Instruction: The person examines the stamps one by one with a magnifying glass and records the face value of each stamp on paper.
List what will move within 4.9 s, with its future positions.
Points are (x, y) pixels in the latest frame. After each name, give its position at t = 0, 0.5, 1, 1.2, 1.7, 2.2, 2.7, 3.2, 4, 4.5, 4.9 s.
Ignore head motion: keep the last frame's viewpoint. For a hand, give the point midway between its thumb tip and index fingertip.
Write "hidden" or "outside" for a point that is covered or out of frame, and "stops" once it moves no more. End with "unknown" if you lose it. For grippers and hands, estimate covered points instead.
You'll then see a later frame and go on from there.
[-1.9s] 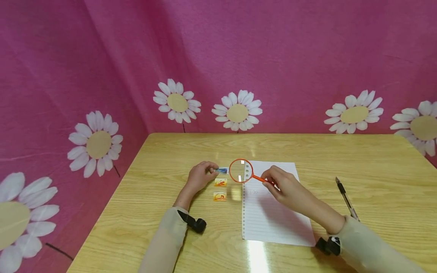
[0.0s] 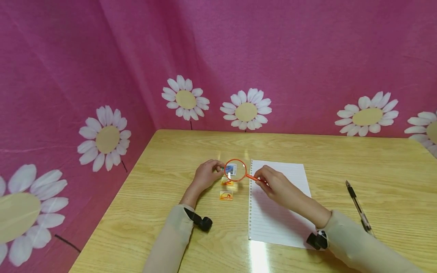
orange magnifying glass: (245, 174) (245, 174) (246, 175) (246, 175) (248, 175) (253, 175) (260, 176) (267, 176) (279, 177) (290, 178) (297, 180)
right hand: (257, 178) (257, 179) (257, 178) (257, 179) (259, 179) (264, 179) (271, 180) (278, 181) (290, 181) (300, 184) (308, 186)

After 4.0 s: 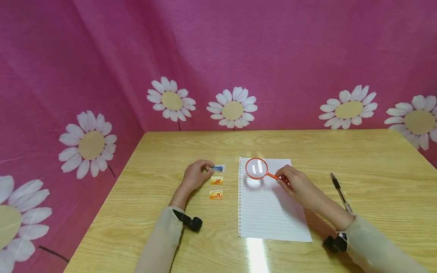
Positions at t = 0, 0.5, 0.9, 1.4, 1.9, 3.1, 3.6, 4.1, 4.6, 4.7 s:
orange magnifying glass: (266, 174) (276, 174) (284, 175) (293, 176) (302, 177) (321, 181) (324, 182) (323, 184) (320, 188) (319, 188)
right hand: (277, 177) (286, 179) (294, 180) (303, 182) (310, 184) (330, 188) (331, 188) (330, 191) (326, 199) (325, 200)

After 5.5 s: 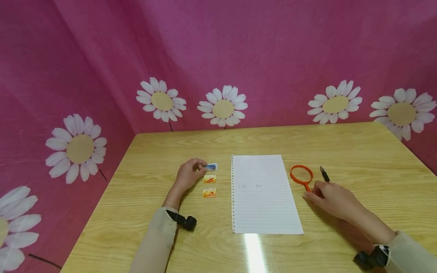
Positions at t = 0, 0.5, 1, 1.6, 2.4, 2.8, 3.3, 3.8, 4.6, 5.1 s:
black ballpoint pen: (326, 177) (326, 177) (326, 177) (335, 195) (335, 194) (335, 193) (335, 193) (337, 192) (332, 187) (334, 177)
left hand: (210, 166) (208, 164) (204, 172) (208, 183) (227, 201) (238, 212) stops
right hand: (309, 194) (311, 188) (317, 180) (322, 174) (321, 173) (321, 173) (320, 174) (322, 167) (326, 171) (328, 167)

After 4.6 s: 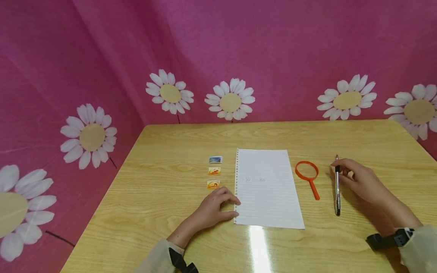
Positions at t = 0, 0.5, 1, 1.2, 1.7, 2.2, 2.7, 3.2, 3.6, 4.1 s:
black ballpoint pen: (337, 185) (340, 175) (369, 155) (366, 156) (356, 168) (330, 168) (315, 168) (307, 169) stops
right hand: (332, 169) (335, 165) (342, 162) (341, 164) (327, 172) (305, 174) (291, 172) (286, 173) stops

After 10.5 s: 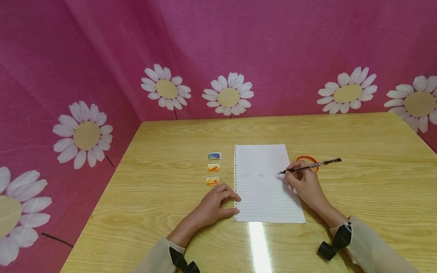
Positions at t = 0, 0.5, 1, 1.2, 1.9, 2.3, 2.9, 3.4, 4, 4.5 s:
black ballpoint pen: (309, 166) (309, 169) (318, 170) (324, 169) (347, 169) (361, 168) (375, 169) (377, 169) (362, 174) (351, 177)
right hand: (286, 170) (285, 171) (292, 172) (296, 171) (315, 168) (325, 167) (338, 167) (342, 164) (344, 160) (348, 158)

